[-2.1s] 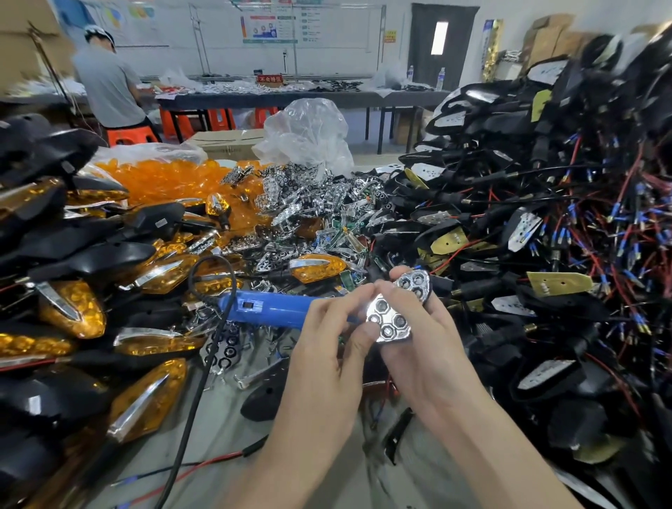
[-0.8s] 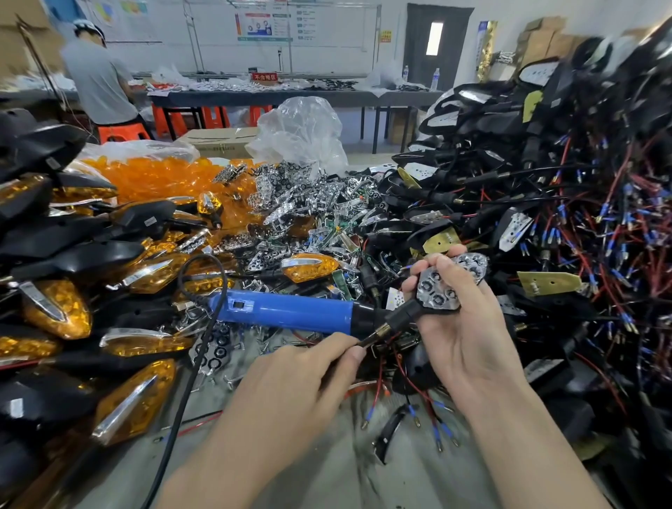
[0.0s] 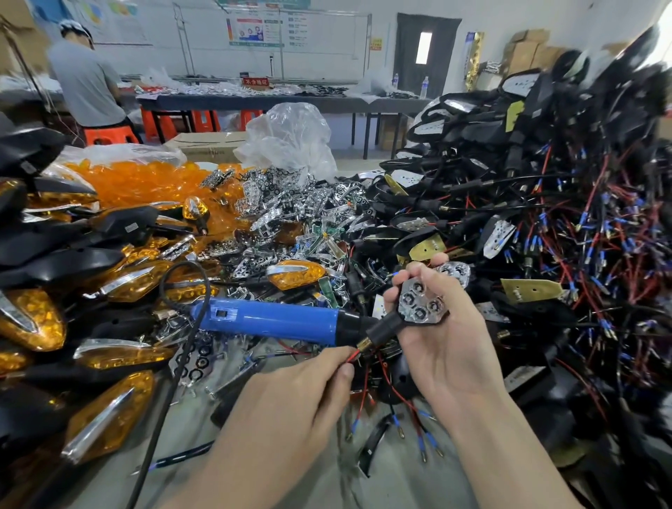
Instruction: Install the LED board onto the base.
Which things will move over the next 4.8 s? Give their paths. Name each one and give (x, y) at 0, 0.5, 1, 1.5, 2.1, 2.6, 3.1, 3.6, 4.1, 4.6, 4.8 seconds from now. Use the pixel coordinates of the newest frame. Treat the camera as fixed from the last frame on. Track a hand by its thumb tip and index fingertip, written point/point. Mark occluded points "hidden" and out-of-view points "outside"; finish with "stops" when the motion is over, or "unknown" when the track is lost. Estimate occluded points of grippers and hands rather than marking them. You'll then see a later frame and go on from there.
black lamp base with cable: (422, 304) (418, 305) (411, 305) (414, 305) (415, 305) (405, 311) (362, 340) (357, 340) (351, 344) stops
chrome LED reflector board: (432, 294) (425, 295) (419, 296) (420, 295) (421, 295) (411, 299) (365, 327) (360, 327) (354, 332) stops
left hand: (351, 364)/(364, 361) (348, 364)/(361, 371) (355, 370)/(365, 374) (353, 370)/(367, 366) (349, 371)/(357, 372) (345, 363)/(364, 334) (343, 325)/(358, 332) (337, 326)/(352, 331) (334, 323)/(361, 332) (337, 323)/(354, 355) (334, 326)/(353, 345)
right hand: (416, 272)/(429, 257) (407, 272)/(422, 260) (396, 273)/(413, 259) (403, 272)/(416, 260) (406, 274)/(417, 259) (391, 279)/(400, 264) (343, 305)/(343, 304) (335, 302)/(328, 302) (329, 303)/(318, 305) (341, 293)/(324, 311) (345, 293)/(320, 293)

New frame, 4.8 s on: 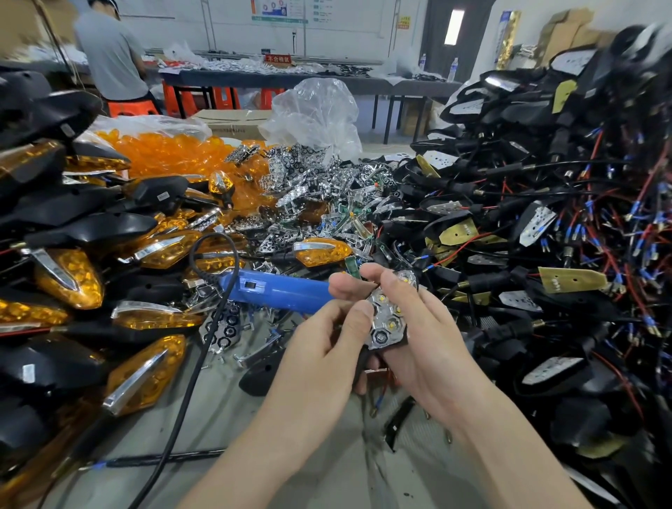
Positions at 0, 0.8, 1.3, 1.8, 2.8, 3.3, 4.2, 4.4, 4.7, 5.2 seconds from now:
black lamp base with cable: (385, 324) (379, 321) (373, 321) (374, 321) (374, 322) (450, 294) (433, 305) stops
chrome LED reflector board: (388, 312) (380, 309) (373, 313) (376, 311) (375, 312) (457, 284) (436, 296) stops
left hand: (368, 301)/(386, 321) (385, 315)/(393, 270) (380, 331)/(385, 284) (376, 324)/(387, 284) (370, 310)/(390, 278) (289, 278)/(304, 291) (264, 338)/(282, 319) (266, 326)/(288, 313) (279, 316)/(302, 314) (291, 321)/(310, 320)
right hand: (381, 269)/(357, 267) (397, 265)/(362, 285) (384, 274)/(353, 289) (388, 272)/(358, 288) (384, 275)/(355, 289) (445, 250)/(444, 248) (419, 266)/(423, 262) stops

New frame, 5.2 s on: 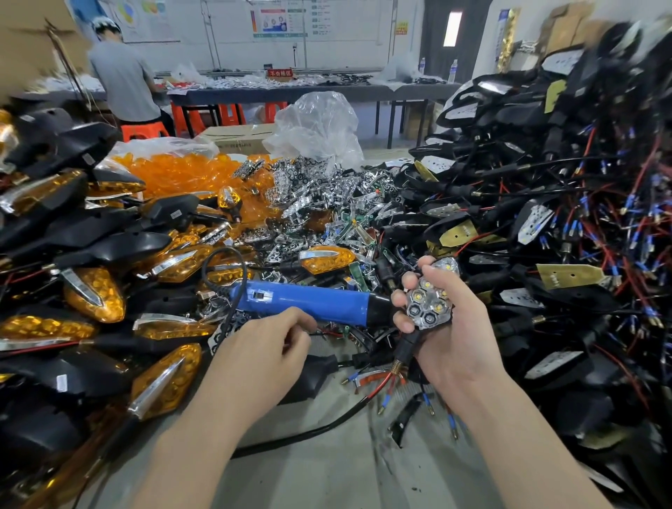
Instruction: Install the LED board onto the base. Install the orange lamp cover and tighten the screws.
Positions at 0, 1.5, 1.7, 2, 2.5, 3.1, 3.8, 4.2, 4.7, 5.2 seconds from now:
black lamp base with cable: (429, 305) hidden (376, 244) (375, 237) (376, 235) (386, 235) (395, 306) (393, 307) (401, 308) (427, 296)
chrome LED reflector board: (432, 297) hidden (377, 238) (377, 232) (377, 230) (387, 229) (395, 298) (394, 299) (403, 299) (429, 288)
orange lamp cover: hidden hidden hidden hidden hidden hidden (338, 292) (346, 295) (330, 285) (369, 317)
left hand: (298, 326)/(317, 324) (258, 184)/(238, 173) (272, 188)/(256, 175) (293, 207)/(284, 202) (299, 235)/(293, 216) (304, 219)/(322, 199) (334, 286)/(354, 283) (351, 298)/(349, 260) (366, 301)/(335, 249) (409, 349)/(380, 295)

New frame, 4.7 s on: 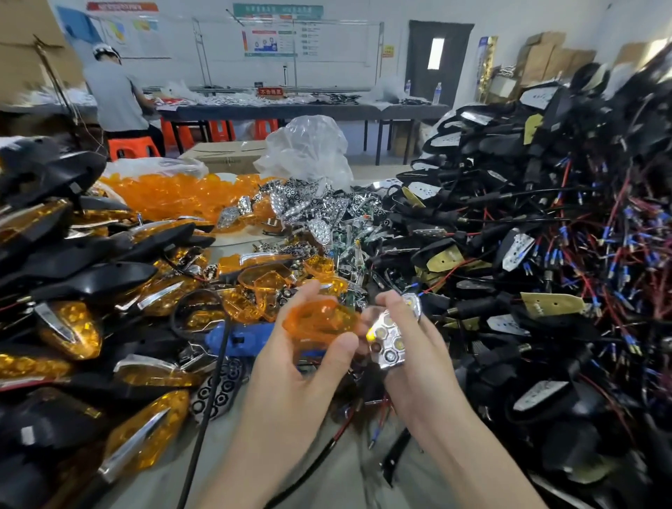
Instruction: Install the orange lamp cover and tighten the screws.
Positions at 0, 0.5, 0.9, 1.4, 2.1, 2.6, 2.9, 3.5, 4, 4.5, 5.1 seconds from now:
black lamp base with cable: (392, 342) (417, 331) (413, 331) (409, 331) (393, 336) (401, 329) (404, 331) (388, 340) (359, 314) (396, 383) (403, 361)
chrome LED reflector board: (393, 333) (419, 322) (415, 322) (408, 325) hidden hidden hidden hidden hidden hidden hidden
orange lamp cover: (320, 322) (360, 354) (361, 358) (366, 346) (376, 334) (379, 326) (403, 323) (385, 332) (366, 326) (385, 360) (404, 342)
left hand: (356, 340)/(325, 284) (400, 388)/(371, 330) (403, 388)/(366, 331) (407, 385)/(367, 328) (400, 364)/(373, 310) (389, 366)/(378, 316) (387, 345)/(394, 312) (379, 348)/(385, 334) (362, 345)/(351, 291) (366, 344)/(384, 390) (410, 386)/(400, 344)
right hand: (377, 294)/(366, 304) (404, 307)/(408, 290) (399, 316)/(402, 296) (394, 319)/(392, 304) (400, 295)/(367, 297) (358, 319)/(363, 306) (405, 300)/(381, 289) (385, 312)/(366, 292) (381, 315)/(353, 296) (406, 289)/(388, 337) (427, 298)/(410, 326)

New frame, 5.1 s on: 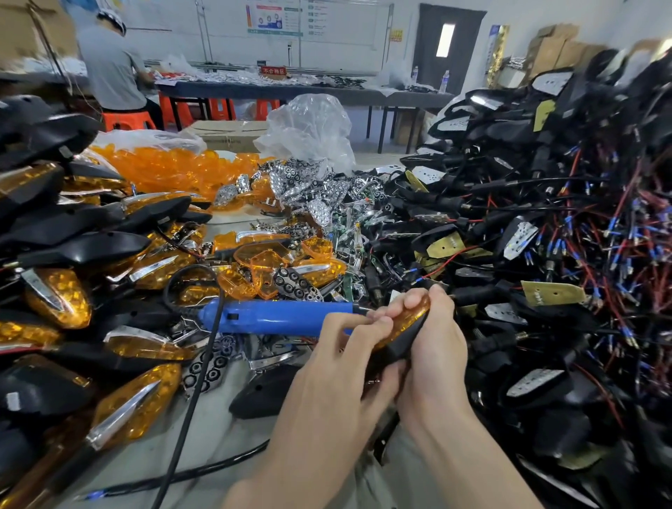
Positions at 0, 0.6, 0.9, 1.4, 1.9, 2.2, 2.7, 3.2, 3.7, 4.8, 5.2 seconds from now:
black lamp base with cable: (399, 342) (411, 349) (410, 348) (392, 360) (390, 369) (367, 332) (416, 332) (414, 341) (407, 342) (376, 338) (379, 337)
orange lamp cover: (401, 323) (398, 336) (396, 336) (415, 367) (415, 371) (389, 353) hidden hidden hidden hidden hidden
left hand: (405, 367)/(397, 325) (417, 378)/(403, 332) (416, 371)/(397, 334) (367, 330)/(393, 348) (364, 345)/(389, 355) (340, 315)/(367, 331) (262, 316)/(278, 330) (283, 355)/(295, 352) (277, 368)/(284, 351) (370, 312)/(375, 306) (373, 315)/(379, 312)
right hand: (426, 282)/(407, 308) (435, 278)/(425, 321) (433, 277)/(419, 320) (416, 284)/(396, 343) (407, 293)/(400, 347) (386, 269)/(344, 285) (405, 280)/(410, 286) (406, 274)/(396, 290) (397, 279)/(387, 294) (377, 301)/(358, 308) (386, 300)/(365, 306)

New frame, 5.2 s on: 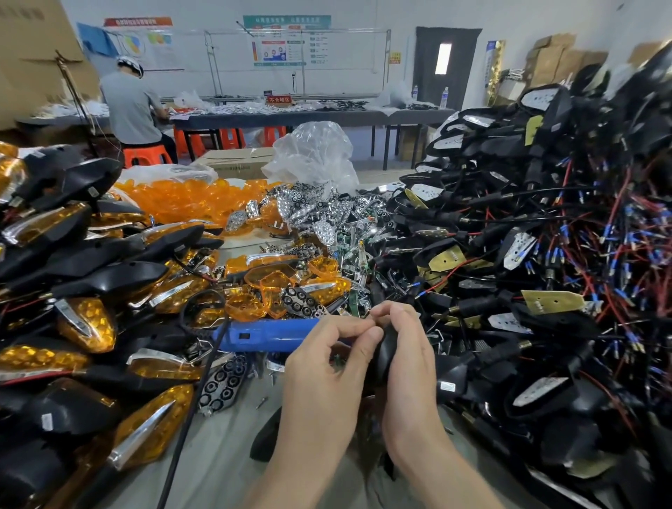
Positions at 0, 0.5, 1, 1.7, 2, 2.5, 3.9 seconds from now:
black lamp base with cable: (383, 352) (401, 340) (378, 363) (415, 344) (396, 349) (361, 356) (358, 364)
blue electric screwdriver: (292, 336) (292, 336) (292, 336) (255, 286) (216, 299) (206, 306) (205, 305)
left hand: (375, 330)/(381, 327) (405, 348)/(405, 296) (309, 336)/(318, 352) (239, 268)/(251, 267) (203, 256)/(221, 250) (194, 264)/(201, 276) (223, 265)/(217, 268)
right hand: (388, 315)/(369, 321) (408, 297)/(384, 310) (371, 306)/(366, 330) (414, 292)/(412, 313) (394, 295)/(389, 317) (374, 297)/(351, 326) (377, 306)/(353, 336)

